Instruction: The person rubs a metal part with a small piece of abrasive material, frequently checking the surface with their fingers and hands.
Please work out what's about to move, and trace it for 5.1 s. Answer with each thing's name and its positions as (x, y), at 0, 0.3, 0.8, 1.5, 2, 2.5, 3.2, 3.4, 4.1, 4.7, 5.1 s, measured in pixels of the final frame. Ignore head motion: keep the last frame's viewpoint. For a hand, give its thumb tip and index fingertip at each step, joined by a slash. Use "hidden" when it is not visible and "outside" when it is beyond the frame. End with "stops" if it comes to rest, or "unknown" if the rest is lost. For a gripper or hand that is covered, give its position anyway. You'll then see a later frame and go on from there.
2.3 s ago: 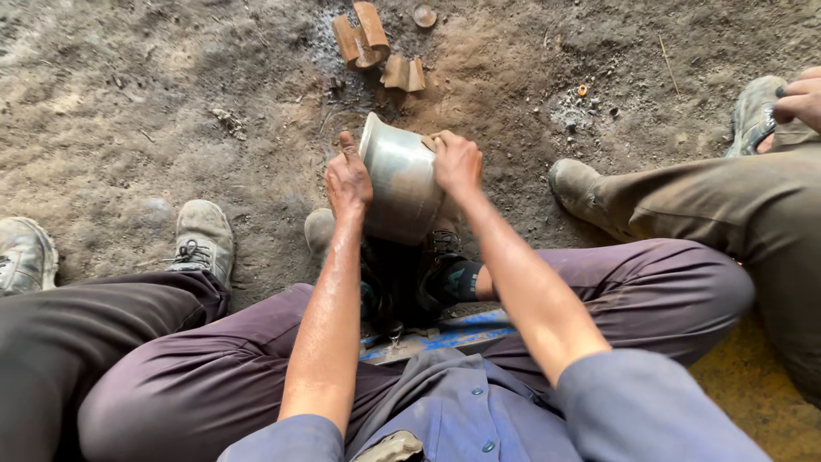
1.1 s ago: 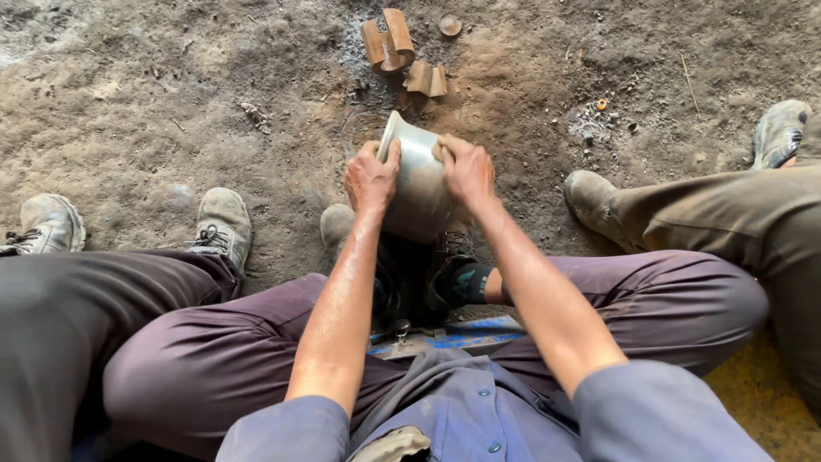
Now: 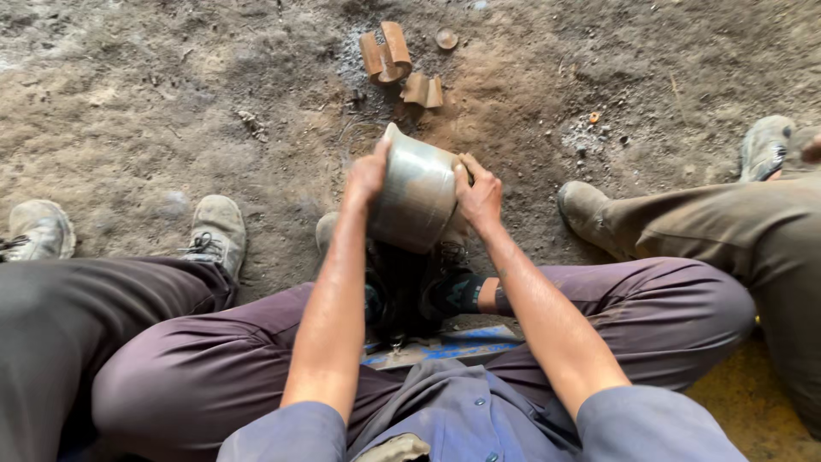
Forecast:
aluminium pot with flared rim: (414, 191) (417, 199) (424, 165) (415, 170) (420, 173) (417, 174) (420, 171) (413, 180) (417, 181) (420, 174) (415, 182)
small brown sandpaper piece: (459, 167) (468, 186) (463, 190) (428, 189) (433, 179) (432, 155) hidden hidden (388, 133) (377, 137) (381, 121)
left hand: (384, 134)/(379, 158) (395, 138)/(380, 160) (393, 142)/(391, 141) (390, 130)/(376, 141) (394, 128)/(381, 149) (393, 130)/(380, 156) (357, 124)/(378, 160) (358, 125)/(379, 161) (356, 131)/(377, 170) (355, 133)/(375, 163) (354, 136)/(375, 174)
right hand: (457, 163)/(463, 152) (457, 183)/(469, 168) (456, 189)/(471, 170) (430, 209)/(421, 184) (434, 196)/(432, 173) (429, 168)/(427, 151) (400, 208)/(388, 180) (419, 146)/(419, 138) (382, 147)/(382, 127) (370, 153)/(370, 136) (381, 119)/(379, 112)

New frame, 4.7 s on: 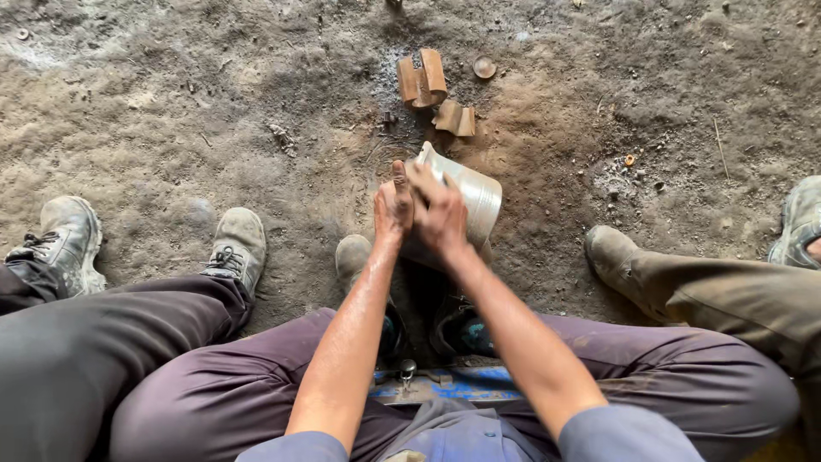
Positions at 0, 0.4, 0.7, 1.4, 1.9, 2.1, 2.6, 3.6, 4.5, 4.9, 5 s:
aluminium pot with flared rim: (455, 209) (449, 216) (449, 217) (448, 216) (448, 217) (453, 208) (450, 212) (448, 214) (447, 211) (441, 216) (441, 227)
small brown sandpaper piece: (418, 172) (422, 154) (420, 157) (431, 154) (435, 159) hidden hidden (490, 183) (480, 231) (497, 200) (495, 216)
left hand: (396, 165)/(411, 193) (395, 168)/(409, 203) (398, 170)/(412, 198) (397, 169)/(410, 201) (398, 170)/(410, 202) (397, 164)/(410, 197) (398, 162)/(411, 195) (399, 162)/(409, 198) (395, 164)/(400, 200) (408, 156)/(408, 176) (416, 157)/(409, 174)
right hand: (410, 187)/(411, 170) (422, 153)/(421, 145) (419, 162)/(419, 149) (433, 151)/(435, 143) (433, 159)/(434, 155) (437, 208)/(429, 180) (461, 202)/(462, 193) (495, 182)/(490, 178) (476, 238)/(487, 221) (486, 194)/(498, 185) (483, 210)/(495, 203)

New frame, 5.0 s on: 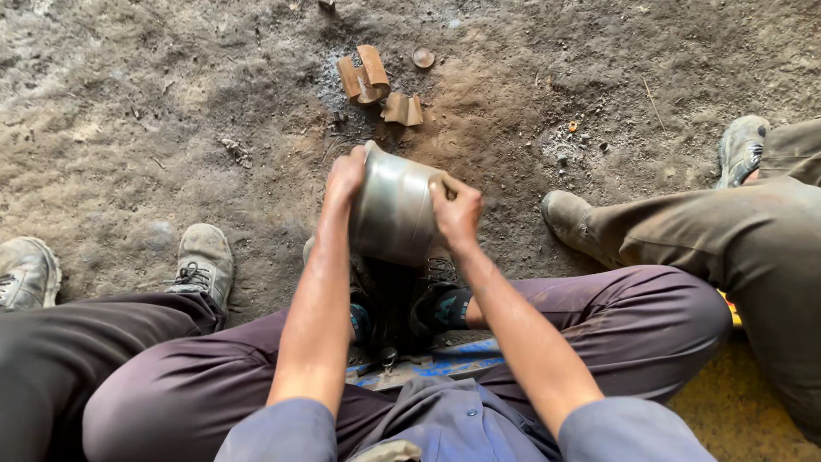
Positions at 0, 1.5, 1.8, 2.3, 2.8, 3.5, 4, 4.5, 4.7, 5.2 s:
aluminium pot with flared rim: (396, 207) (393, 184) (394, 187) (394, 185) (392, 182) (392, 185) stops
small brown sandpaper piece: (445, 186) (412, 207) (420, 150) (414, 159) (417, 165) (417, 153) (417, 169) (411, 187) (409, 154) (413, 167)
left hand: (360, 141)/(359, 161) (375, 145)/(356, 147) (371, 142)/(359, 147) (370, 143)/(361, 147) (370, 143)/(360, 144) (369, 143)/(360, 148) (368, 145)/(358, 153) stops
right hand: (432, 182)/(443, 174) (414, 216)/(408, 198) (424, 143)/(419, 139) (421, 156)/(414, 154) (419, 166)/(419, 163) (421, 147)/(419, 146) (418, 165)/(417, 156) (413, 188)/(405, 170) (410, 154)/(410, 140) (410, 162)/(413, 151)

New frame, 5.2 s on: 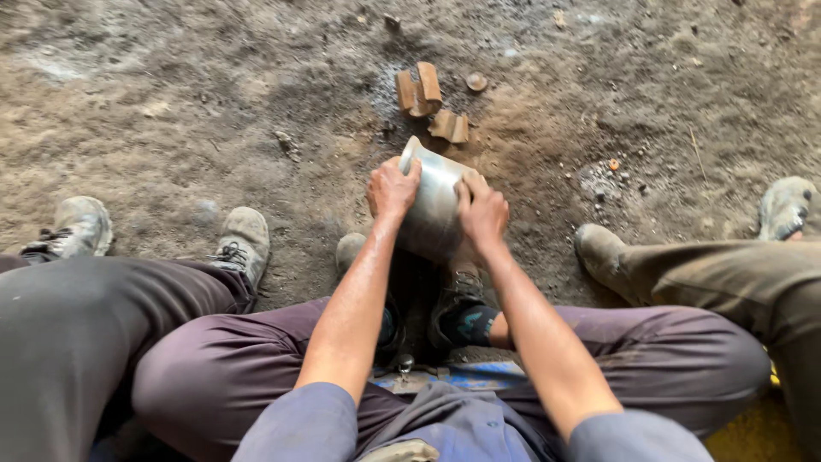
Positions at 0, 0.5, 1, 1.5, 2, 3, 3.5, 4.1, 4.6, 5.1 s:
small brown sandpaper piece: (462, 186) (462, 204) (454, 211) (461, 204) (466, 202) (469, 186) (460, 192) (450, 200) (455, 214) (456, 194)
right hand: (461, 181)/(464, 171) (459, 204)/(463, 190) (453, 212)/(458, 196) (456, 210)/(455, 200) (459, 204)/(462, 200) (465, 185)/(476, 170) (454, 224)/(452, 199) (456, 217)/(443, 198) (451, 235)/(443, 219) (457, 197)/(451, 189)

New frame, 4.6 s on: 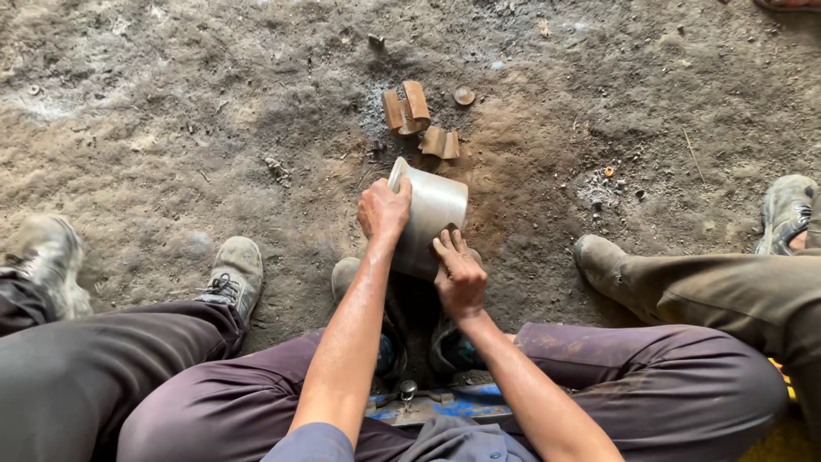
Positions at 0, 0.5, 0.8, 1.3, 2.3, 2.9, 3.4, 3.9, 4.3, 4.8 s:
small brown sandpaper piece: (449, 232) (450, 212) (447, 204) (446, 228) (452, 196) (445, 206) (449, 198) (442, 198) (433, 210) (439, 231)
right hand: (446, 254)/(437, 238) (450, 214)/(443, 207) (449, 209)/(447, 196) (445, 238)/(440, 224) (452, 201)/(450, 190) (445, 212)/(443, 194) (452, 199)/(450, 186) (446, 196)/(440, 183) (445, 230)/(433, 204) (449, 250)/(436, 227)

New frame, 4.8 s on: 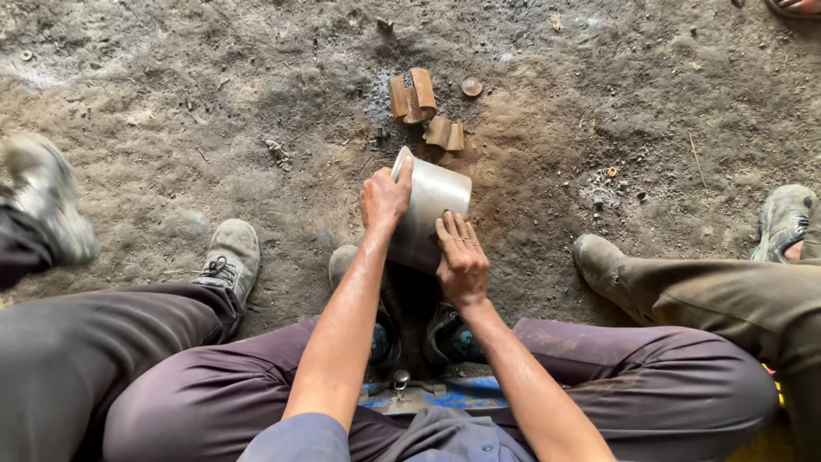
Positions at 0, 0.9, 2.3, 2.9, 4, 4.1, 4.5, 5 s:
small brown sandpaper piece: (443, 222) (444, 184) (408, 182) (405, 179) (413, 176) (402, 198) (408, 161) (420, 189)
left hand: (411, 158)/(396, 179) (399, 158)/(397, 194) (382, 168)/(399, 186) (376, 164)/(379, 164) (369, 165)/(381, 160) (369, 164)/(384, 160) (375, 168)/(394, 170) (397, 165)/(401, 180)
right hand: (452, 241)/(440, 218) (449, 182)/(442, 176) (409, 194)/(404, 178) (410, 190)/(405, 172) (410, 180)/(412, 170) (401, 203)/(399, 185) (404, 156)/(408, 151) (419, 192)/(418, 176)

